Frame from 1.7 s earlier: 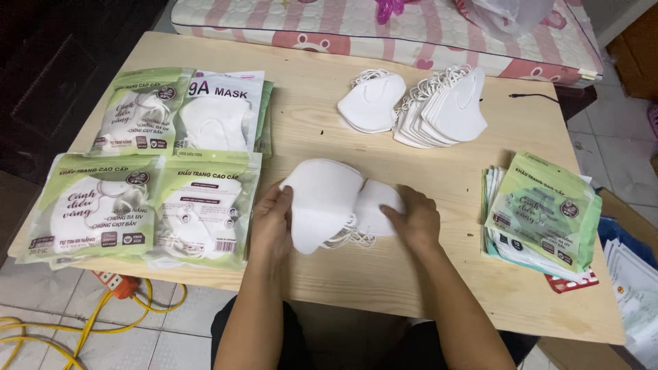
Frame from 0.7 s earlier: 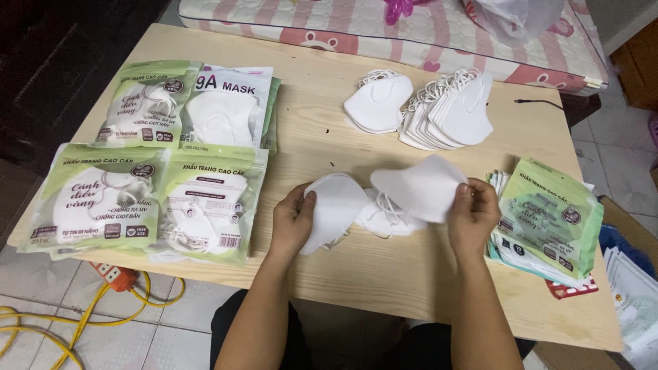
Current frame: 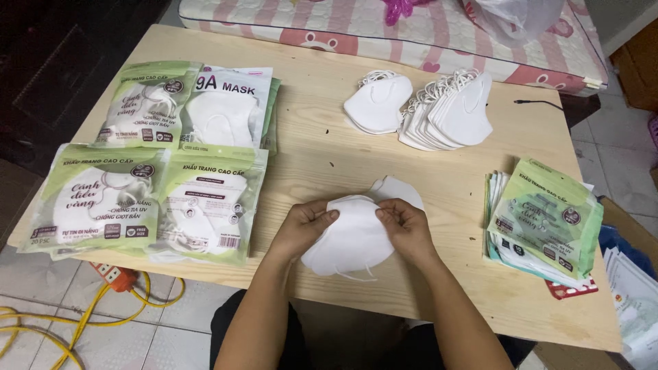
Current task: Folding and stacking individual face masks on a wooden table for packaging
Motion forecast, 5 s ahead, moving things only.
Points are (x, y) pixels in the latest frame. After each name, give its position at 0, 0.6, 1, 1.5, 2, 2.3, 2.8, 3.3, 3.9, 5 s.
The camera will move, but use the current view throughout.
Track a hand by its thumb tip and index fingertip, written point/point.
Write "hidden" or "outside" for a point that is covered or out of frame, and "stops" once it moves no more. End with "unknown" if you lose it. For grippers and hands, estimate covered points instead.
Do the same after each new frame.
bundle of white face masks: (347, 236) (331, 216) (332, 217) (329, 215) (346, 235) (347, 236) (348, 237) (329, 207) (332, 211) (336, 200)
single white face mask: (398, 195) (389, 205) (389, 205) (405, 195) (348, 241) (348, 240) (351, 238) hidden hidden hidden
single white face mask: hidden hidden hidden hidden (401, 198) (401, 198) (401, 198) (390, 208) (391, 209) (371, 240)
left hand: (338, 213)/(342, 207) (313, 195)/(316, 190) (320, 196)/(322, 189) (317, 194)/(320, 186) (333, 207)/(338, 204) (335, 206)/(341, 205) (339, 213)/(345, 208) (299, 192)/(297, 173) (313, 201)/(318, 188) (329, 197)/(333, 194)
right hand: (380, 212)/(379, 206) (392, 211)/(414, 187) (388, 213)/(420, 183) (423, 202)/(435, 174) (379, 210)/(372, 192) (376, 211)/(377, 210) (373, 208)/(373, 209) (402, 208)/(424, 193) (403, 209)/(417, 193) (392, 218)/(395, 206)

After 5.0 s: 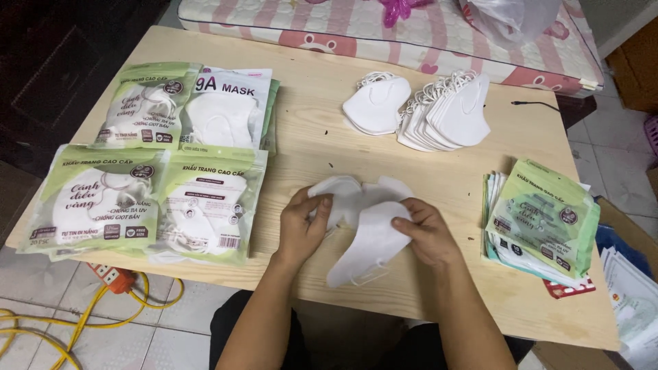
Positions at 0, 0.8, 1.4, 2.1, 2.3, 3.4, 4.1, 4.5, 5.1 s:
bundle of white face masks: (335, 201) (322, 202) (330, 209) (326, 201) (327, 206) (324, 199) (366, 212) (366, 215) (362, 230)
single white face mask: (370, 242) (379, 222) (400, 212) hidden hidden hidden hidden hidden hidden
left hand: (328, 198)/(332, 196) (308, 190)/(310, 188) (318, 197)/(322, 195) (314, 195)/(317, 190) (309, 193)/(313, 189) (311, 194)/(313, 189) (306, 189)/(328, 183) (316, 193)/(338, 195) (330, 183)/(360, 208)
right hand: (390, 219)/(394, 207) (392, 213)/(410, 193) (419, 201)/(425, 195) (401, 198)/(406, 193) (401, 203)/(418, 190) (429, 193)/(444, 180) (377, 226)/(380, 212) (363, 234)/(371, 209) (385, 239)/(378, 208)

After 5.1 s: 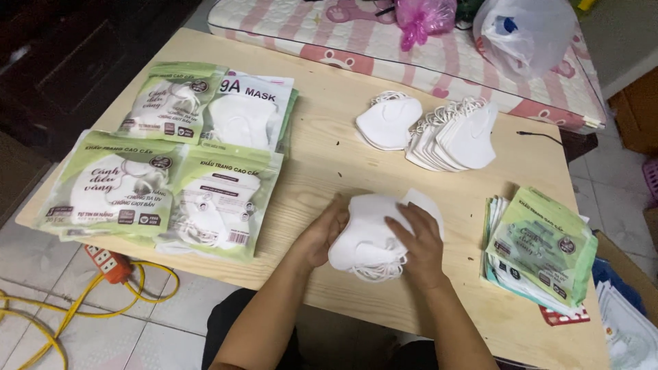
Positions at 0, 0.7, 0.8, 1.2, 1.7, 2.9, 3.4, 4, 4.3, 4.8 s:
bundle of white face masks: (370, 236) (378, 222) (383, 206) (346, 232) (348, 241) (352, 242) stops
left hand: (343, 188)/(370, 215) (354, 211)/(340, 193) (349, 196)/(335, 185) (337, 193)/(343, 203) (337, 194)/(357, 208) (341, 198)/(361, 211) (341, 195)/(361, 208) stops
right hand: (392, 247)/(387, 217) (399, 232)/(406, 219) (392, 227)/(402, 213) (344, 276)/(354, 239) (363, 253)/(362, 225) (362, 255)/(360, 241) (367, 248)/(361, 234) (365, 250)/(360, 233) (369, 246)/(364, 229) (363, 251)/(361, 232)

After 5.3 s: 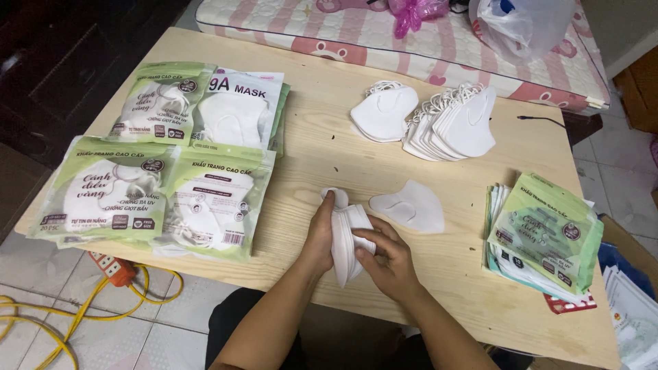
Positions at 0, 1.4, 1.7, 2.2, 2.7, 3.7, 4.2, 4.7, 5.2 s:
bundle of white face masks: (350, 239) (350, 239) (349, 238) (382, 204) (336, 186) (304, 177) (392, 225) (462, 286) (461, 288)
green plastic mask pouch: (546, 233) (546, 233) (546, 233) (546, 233) (546, 233) (420, 231) (350, 215) (356, 231) (331, 224)
left hand: (333, 194)/(345, 200) (336, 190)/(344, 199) (335, 189)/(336, 196) (337, 190)/(332, 196) (339, 210)/(334, 191) (309, 189)/(301, 171) (386, 248)/(385, 242) (353, 262)/(354, 238) (378, 243)/(369, 206)
right hand: (359, 249)/(355, 232) (357, 248)/(357, 227) (363, 245)/(368, 216) (407, 215)/(413, 200) (451, 220)/(454, 203) (394, 242)/(396, 209) (399, 243)/(402, 234) (477, 298)/(482, 283) (478, 300)/(479, 285)

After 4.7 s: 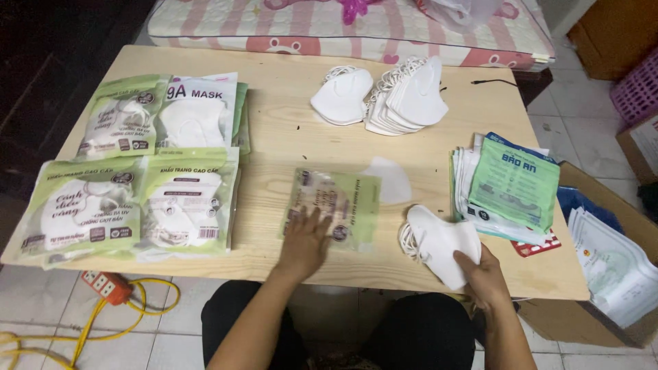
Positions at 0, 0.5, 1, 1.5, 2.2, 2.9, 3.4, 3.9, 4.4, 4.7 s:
bundle of white face masks: (440, 245) (440, 246) (410, 257) (378, 256) (358, 229) (336, 221) (357, 272) (284, 248) (114, 196) (107, 194)
green plastic mask pouch: (332, 209) (309, 206) (300, 208) (308, 214) (326, 214) (341, 222) (360, 268) (284, 235) (112, 190) (103, 191)
left hand: (333, 238)/(332, 216) (356, 217)/(342, 184) (320, 235)/(330, 224) (338, 232)/(340, 226) (358, 239)/(362, 220) (365, 267)/(374, 234) (349, 261)/(338, 275) (235, 225)/(242, 216) outside (78, 318)/(45, 310)
right hand: (455, 253)/(459, 239) (456, 254)/(456, 241) (432, 263)/(428, 243) (397, 254)/(389, 237) (373, 240)/(373, 227) (370, 252)/(376, 259) (394, 254)/(395, 236) (323, 249)/(324, 238) (137, 192)/(173, 180) (134, 184)/(172, 169)

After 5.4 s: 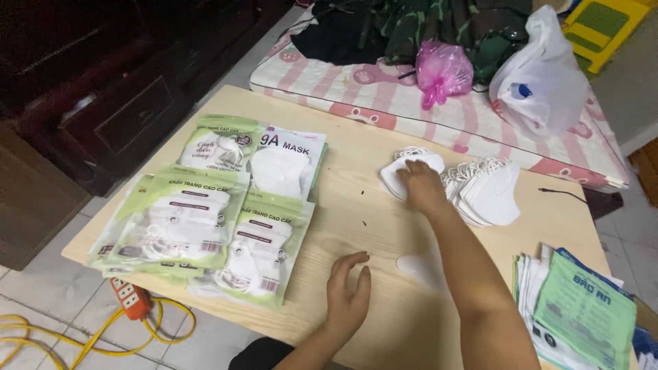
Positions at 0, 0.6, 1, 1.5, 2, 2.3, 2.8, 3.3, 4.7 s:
small stack of white face masks: (409, 173) (419, 176) (416, 179) (436, 268) (428, 290) (429, 293) (432, 302) stops
single white face mask: hidden hidden hidden hidden hidden (432, 277) (437, 274) (381, 277) (386, 284)
left hand: (364, 272)/(366, 260) (366, 282)/(366, 269) (359, 283)/(361, 272) (359, 277)/(362, 268) (382, 283)/(382, 268) (379, 284)/(380, 272) (365, 271)/(367, 263) (362, 258)/(371, 249) (371, 268)/(381, 261)
right hand: (411, 200)/(398, 172) (412, 200)/(392, 172) (398, 195)/(391, 176) (448, 227)/(448, 228) (443, 278)/(462, 261) (448, 278)/(462, 272) (478, 271)/(472, 269) (440, 268)/(441, 259) (456, 285)/(457, 261)

